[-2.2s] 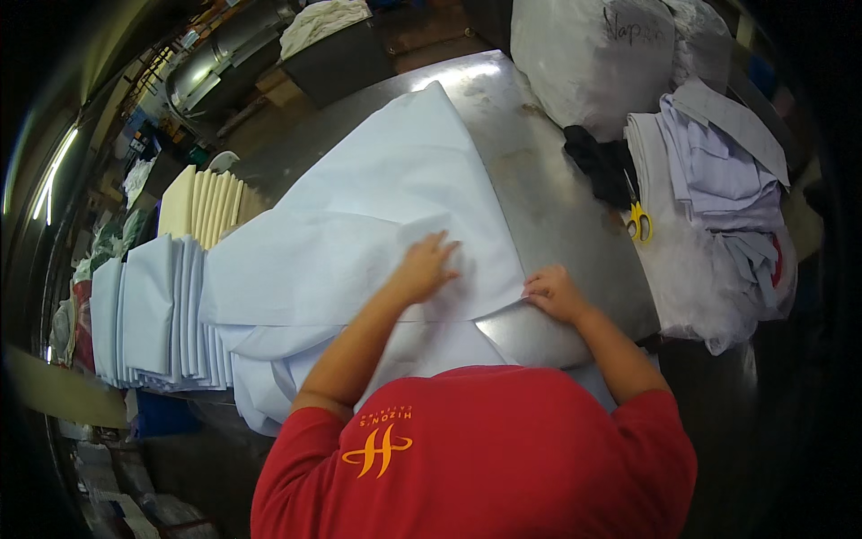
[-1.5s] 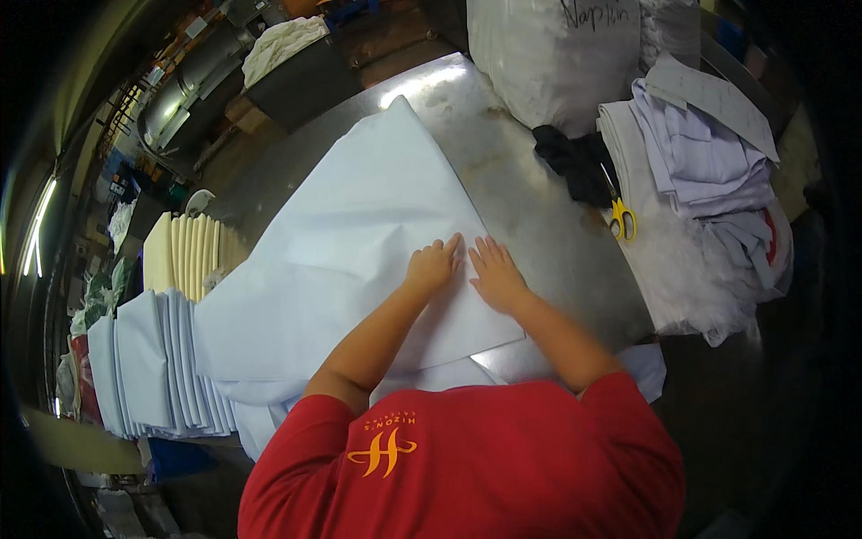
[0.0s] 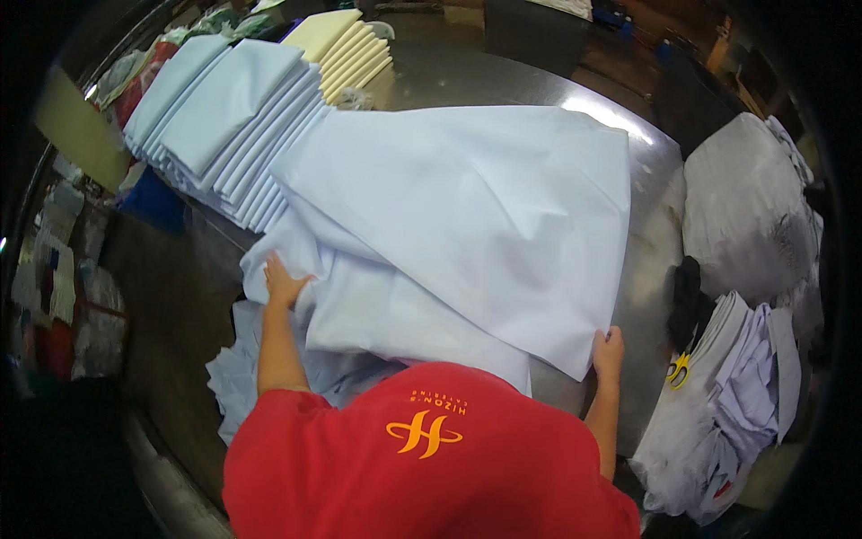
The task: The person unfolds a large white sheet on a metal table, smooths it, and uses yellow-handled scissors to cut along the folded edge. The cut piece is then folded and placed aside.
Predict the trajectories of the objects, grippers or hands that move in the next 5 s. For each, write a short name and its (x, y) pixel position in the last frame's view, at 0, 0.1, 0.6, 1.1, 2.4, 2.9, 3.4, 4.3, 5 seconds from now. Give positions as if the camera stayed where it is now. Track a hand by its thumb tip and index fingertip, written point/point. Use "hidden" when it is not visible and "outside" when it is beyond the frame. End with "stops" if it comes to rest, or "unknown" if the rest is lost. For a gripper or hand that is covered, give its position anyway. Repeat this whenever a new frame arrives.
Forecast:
large white sheet: (465, 236) (468, 228) (496, 194) (509, 200) (525, 225) (566, 242) (555, 222) (577, 192) (633, 128)
left hand: (309, 273)/(278, 255) (313, 259)/(287, 248) (296, 72)/(289, 84) (352, 137)/(337, 116) (472, 226)/(476, 223) (503, 257)/(511, 241) (463, 243)/(470, 238) (428, 140)/(431, 129) (331, 45)/(343, 35)
right hand: (598, 330)/(604, 333) (600, 331)/(605, 334) (597, 324)/(604, 320) (632, 340)/(634, 338) (639, 348)/(653, 339) (628, 367)/(648, 353) (679, 337)/(684, 326) (803, 309)/(807, 299) (779, 370)/(782, 367)

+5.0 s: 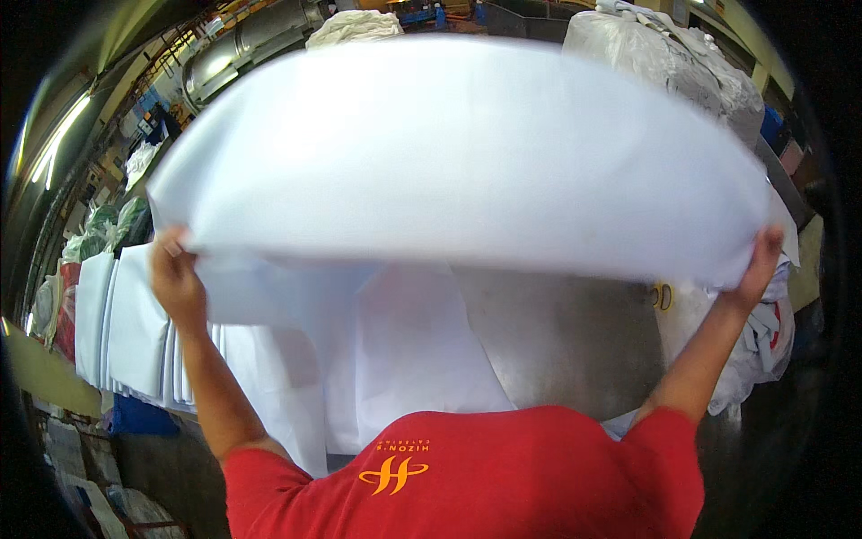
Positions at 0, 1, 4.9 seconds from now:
large white sheet: (444, 168) (429, 262) (393, 157)
left hand: (178, 248)/(181, 235) (330, 302)/(324, 289) (107, 235)/(104, 224)
right hand: (754, 227)/(756, 222) (573, 342)/(569, 332) unknown

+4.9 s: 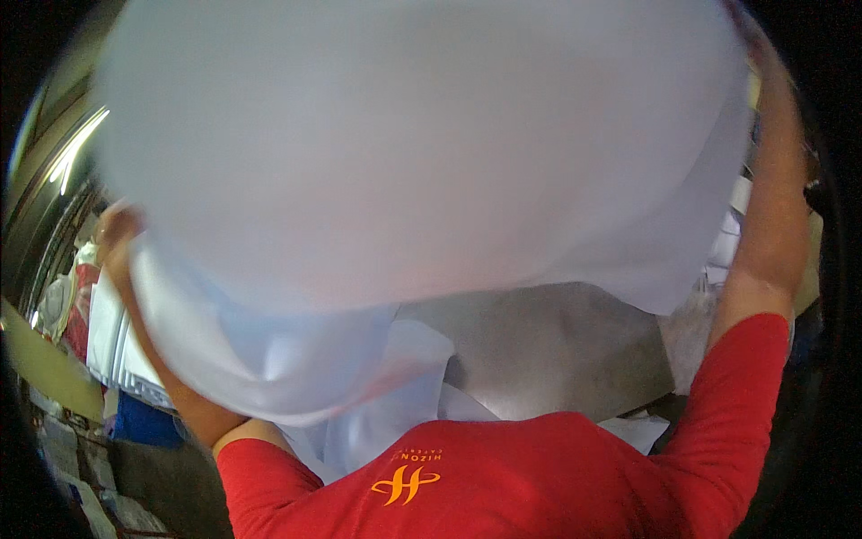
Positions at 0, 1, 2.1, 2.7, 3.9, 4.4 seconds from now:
large white sheet: (418, 175) (441, 260) (442, 265) (447, 255) (448, 249) (450, 243)
left hand: (153, 219)/(149, 209) (271, 330)/(270, 326) (544, 314)/(555, 299) (547, 276)/(552, 255) (546, 249)/(547, 231) (545, 216)/(541, 200)

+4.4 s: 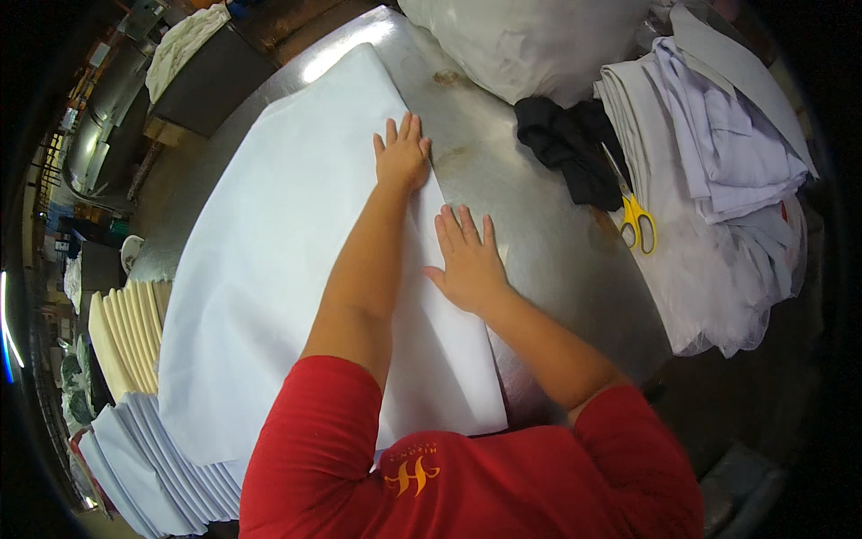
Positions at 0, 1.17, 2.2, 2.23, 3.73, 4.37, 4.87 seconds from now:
large white sheet: (303, 256) (319, 228) (312, 249) (314, 259) (297, 323) (298, 337) (297, 349)
yellow-handled scissors: (632, 210) (632, 210) (630, 209) (627, 206) (511, 358) (506, 360) (501, 360)
left hand: (426, 139)/(413, 116) (428, 185)/(436, 155) (425, 179)/(420, 154) (440, 210)/(437, 194) (482, 308)/(480, 297) (473, 319)/(478, 317) (475, 337)/(478, 335)
right hand: (428, 267)/(443, 217) (426, 272)/(440, 219) (625, 267)/(623, 255) (630, 250)/(630, 239) (534, 368)/(502, 379) (522, 374)/(495, 378) (516, 375)/(495, 377)

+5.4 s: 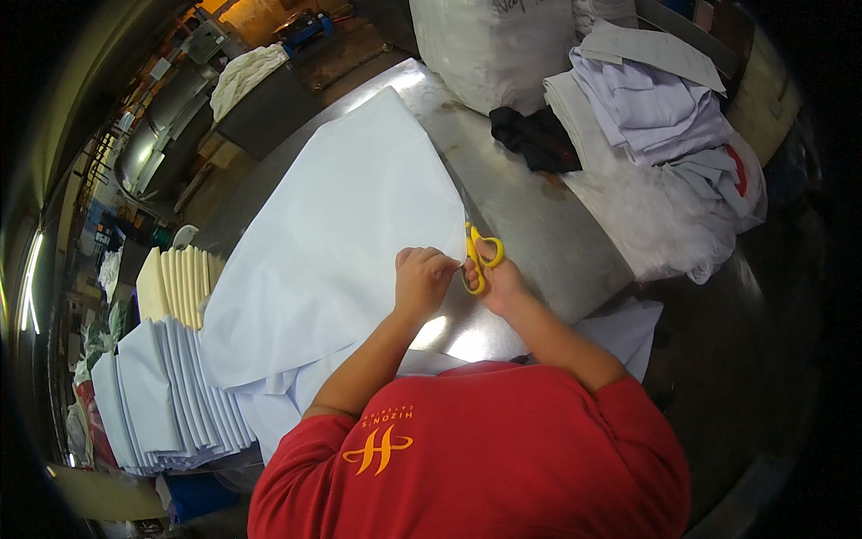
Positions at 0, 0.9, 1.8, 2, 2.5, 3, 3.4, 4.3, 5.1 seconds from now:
large white sheet: (337, 243) (339, 264) (342, 247) (343, 247) (340, 247) (341, 252) (332, 250) (339, 254) (338, 265)
yellow-handled scissors: (474, 239) (456, 193) (464, 189) (463, 183) (476, 158) (485, 152) (480, 150) (478, 150) (490, 179)
left hand: (453, 266)/(453, 267) (431, 218)/(425, 211) (440, 224)/(443, 206) (444, 224)/(450, 203) (447, 249)/(459, 234) (430, 249)/(443, 247) (438, 221)/(433, 210) (447, 222)/(448, 206) (452, 217)/(457, 208)
right hand: (480, 239)/(473, 249) (460, 187)/(452, 198) (465, 184)/(461, 192) (463, 179)/(459, 188) (475, 151)/(472, 163) (483, 146)/(481, 157) (480, 145)/(475, 154) (478, 145)/(475, 154) (492, 176)/(484, 182)

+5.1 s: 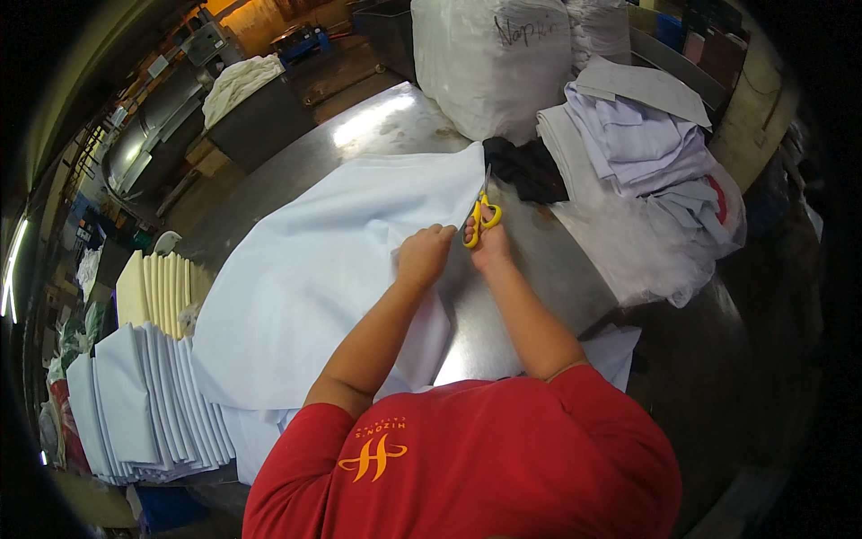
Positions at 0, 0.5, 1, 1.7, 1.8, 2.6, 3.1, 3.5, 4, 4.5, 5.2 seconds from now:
large white sheet: (330, 283) (331, 281) (324, 290) (325, 291) (325, 291) (326, 289) (327, 287) (327, 286) (326, 286) (327, 286) (359, 284)
yellow-handled scissors: (482, 206) (486, 204) (488, 193) (482, 203) (482, 203) (486, 192) (489, 190) (488, 188) (489, 183) (508, 176) (558, 202)
left hand: (444, 241)/(449, 233) (451, 247)/(457, 241) (449, 257)/(453, 253) (443, 252)/(445, 251) (443, 253)/(444, 252) (445, 259)/(447, 258) (446, 259)/(448, 257) (444, 257)/(446, 256) (442, 260)/(446, 258) (441, 274)/(448, 274) (412, 304)/(411, 273)
right hand: (484, 203)/(476, 209) (487, 201)/(480, 210) (488, 188)/(481, 197) (490, 196)/(473, 211) (489, 197)/(471, 211) (493, 187)/(479, 198) (498, 182)/(480, 195) (495, 181)/(481, 192) (497, 175)/(483, 187) (519, 169)/(505, 179) (559, 212)/(565, 199)

